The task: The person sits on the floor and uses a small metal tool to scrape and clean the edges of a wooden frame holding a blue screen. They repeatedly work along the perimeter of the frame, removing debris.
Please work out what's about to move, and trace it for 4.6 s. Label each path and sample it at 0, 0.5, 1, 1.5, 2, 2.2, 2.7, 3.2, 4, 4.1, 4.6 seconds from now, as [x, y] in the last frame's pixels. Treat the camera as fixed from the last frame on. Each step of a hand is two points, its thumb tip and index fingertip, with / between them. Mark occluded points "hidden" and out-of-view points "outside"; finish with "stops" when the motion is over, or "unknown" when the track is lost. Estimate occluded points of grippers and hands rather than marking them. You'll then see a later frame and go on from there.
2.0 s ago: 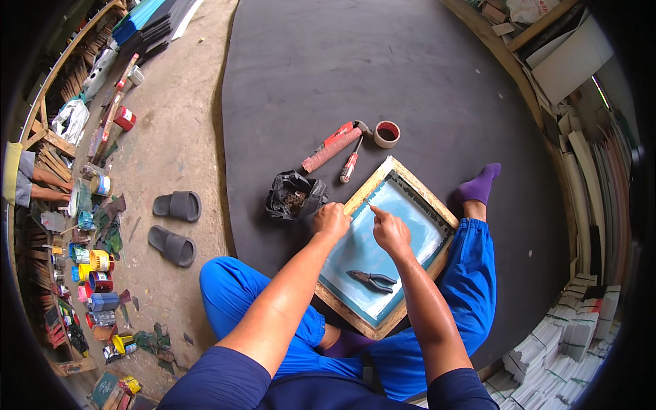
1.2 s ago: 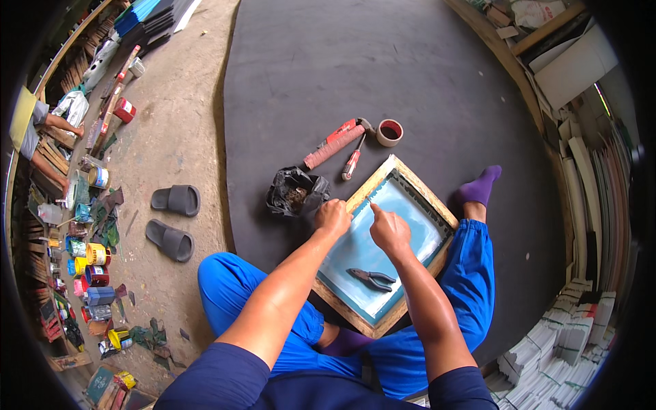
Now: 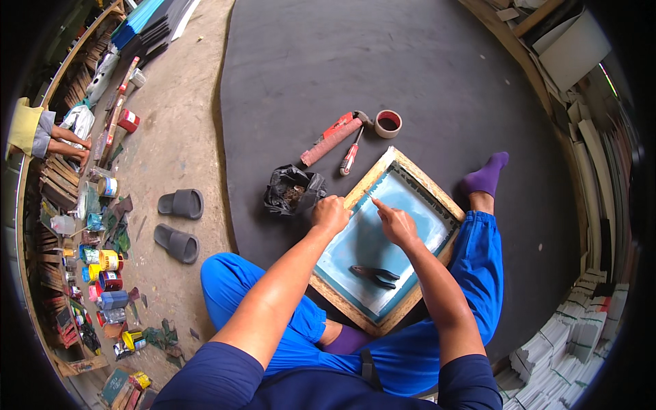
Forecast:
small metal scraping tool: [371, 198] [369, 196] [376, 191] [372, 190] [373, 189] [370, 190] [371, 187] [384, 183] stops
right hand: [380, 213]/[375, 198] [378, 206]/[371, 198] [384, 204]/[378, 193] [384, 204]/[377, 193] [380, 203]/[376, 191] [379, 204]/[377, 192] [380, 195]/[372, 189] [390, 195]/[387, 185] stops

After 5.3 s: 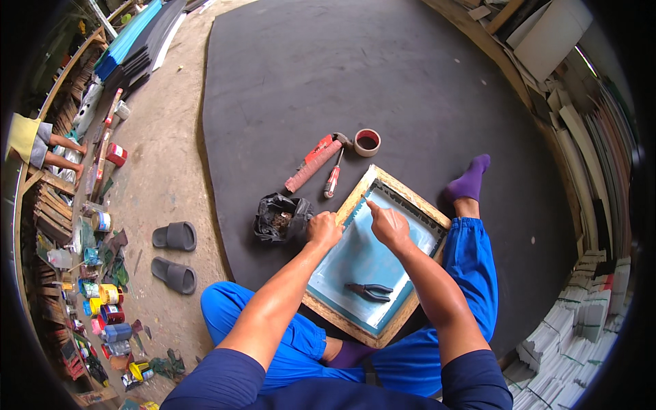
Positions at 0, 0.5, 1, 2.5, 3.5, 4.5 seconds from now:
left hand: [344, 226]/[334, 221] [344, 226]/[334, 219] [343, 227]/[334, 219] [353, 218]/[345, 210] [351, 218]/[342, 208] [348, 218]/[339, 209]
right hand: [376, 212]/[370, 202] [371, 211]/[369, 199] [374, 206]/[368, 200] [377, 200]/[371, 189] [374, 198]/[370, 189] [376, 194]/[369, 189]

